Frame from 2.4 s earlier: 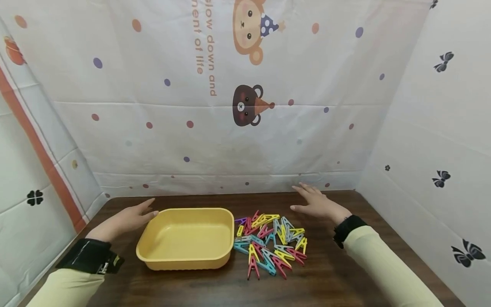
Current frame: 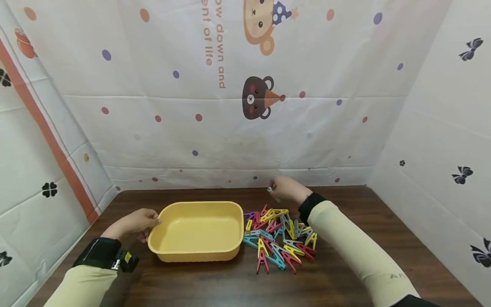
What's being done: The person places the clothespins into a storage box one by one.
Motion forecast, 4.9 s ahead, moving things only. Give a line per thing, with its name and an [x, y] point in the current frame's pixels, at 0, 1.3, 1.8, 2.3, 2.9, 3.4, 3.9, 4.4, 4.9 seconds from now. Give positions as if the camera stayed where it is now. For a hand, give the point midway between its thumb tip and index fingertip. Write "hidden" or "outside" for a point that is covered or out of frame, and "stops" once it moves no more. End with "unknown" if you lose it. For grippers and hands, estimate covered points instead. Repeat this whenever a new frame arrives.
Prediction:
gray clothespin: [273, 194] [182, 222] hidden hidden [186, 230] stops
right hand: [270, 193] [184, 223] [186, 226] [183, 227] [183, 225] [235, 196] [283, 206] [297, 233] [297, 240]

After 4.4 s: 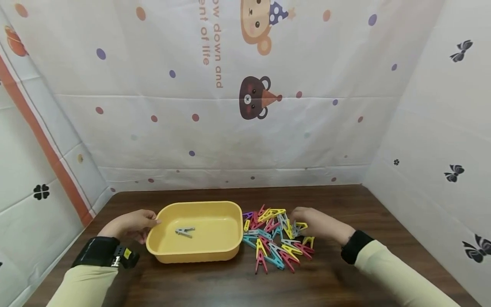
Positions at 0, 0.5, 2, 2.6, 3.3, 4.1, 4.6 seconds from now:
gray clothespin: [297, 229] [295, 230] [195, 183] [185, 215] [186, 225] [190, 227] [192, 229]
right hand: [296, 231] [295, 238] [191, 187] [182, 217] [187, 226] [189, 225] [202, 197]

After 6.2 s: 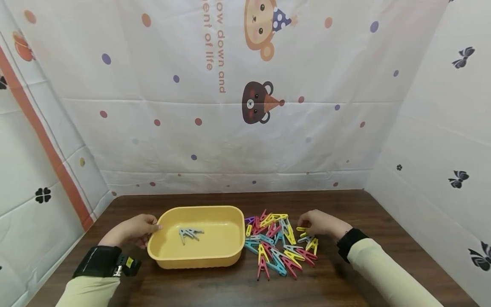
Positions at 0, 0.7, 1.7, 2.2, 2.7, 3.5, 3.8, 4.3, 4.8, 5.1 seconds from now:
yellow clothespin: [304, 231] [302, 225] [194, 175] [178, 219] [180, 232] [180, 235] [187, 234] stops
right hand: [306, 235] [303, 227] [191, 175] [177, 221] [178, 233] [179, 237] [181, 230] [236, 207] [302, 239] [309, 245]

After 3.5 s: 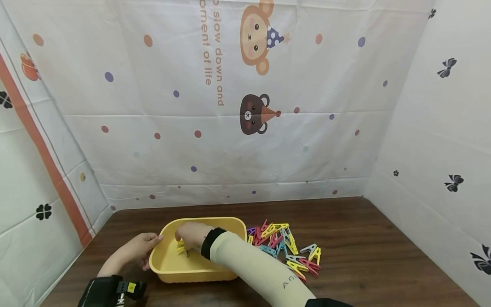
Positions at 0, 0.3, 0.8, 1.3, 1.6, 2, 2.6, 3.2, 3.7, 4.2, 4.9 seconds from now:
gray clothespin: [309, 250] [309, 250] [309, 250] [309, 250] [308, 250] [305, 247] [306, 247] [269, 205] [194, 180] [178, 212] [172, 242]
right hand: [180, 249] [181, 241] [236, 216] [303, 247] [310, 253] [308, 251] [308, 252] [273, 210] [200, 184] [182, 216] [176, 246]

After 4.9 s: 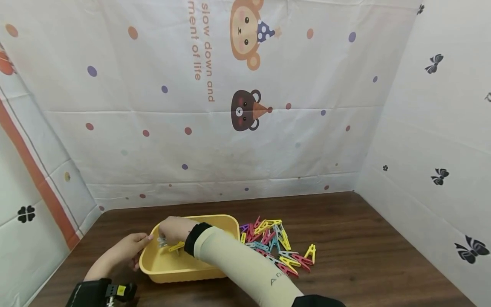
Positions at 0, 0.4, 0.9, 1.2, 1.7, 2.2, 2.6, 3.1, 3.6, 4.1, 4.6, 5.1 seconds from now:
yellow clothespin: [311, 252] [311, 252] [311, 252] [311, 252] [311, 252] [311, 252] [311, 252] [308, 255] [310, 254] [261, 203] [175, 178] [167, 234]
right hand: [167, 245] [163, 253] [166, 256] [168, 243] [216, 212] [283, 223] [309, 253] [313, 259] [314, 254] [264, 205] [181, 182] [174, 236]

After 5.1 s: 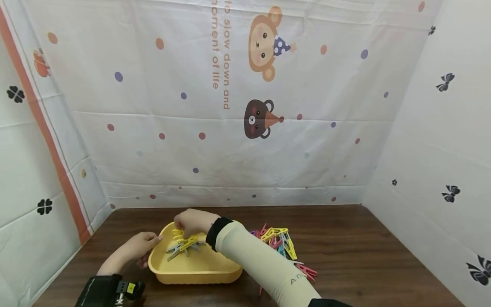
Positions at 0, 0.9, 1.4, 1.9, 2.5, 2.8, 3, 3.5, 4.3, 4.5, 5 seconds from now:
yellow clothespin: [179, 234] [180, 254] [184, 264] stops
red clothespin: [308, 272] [308, 272] [308, 272] [308, 272] [308, 272] [306, 267] [305, 266] [307, 263] [192, 200] [182, 206] [178, 236]
right hand: [183, 237] [186, 253] [184, 253] [225, 202] [305, 268] [306, 278] [306, 277] [310, 270] [190, 205] [180, 212] [179, 242]

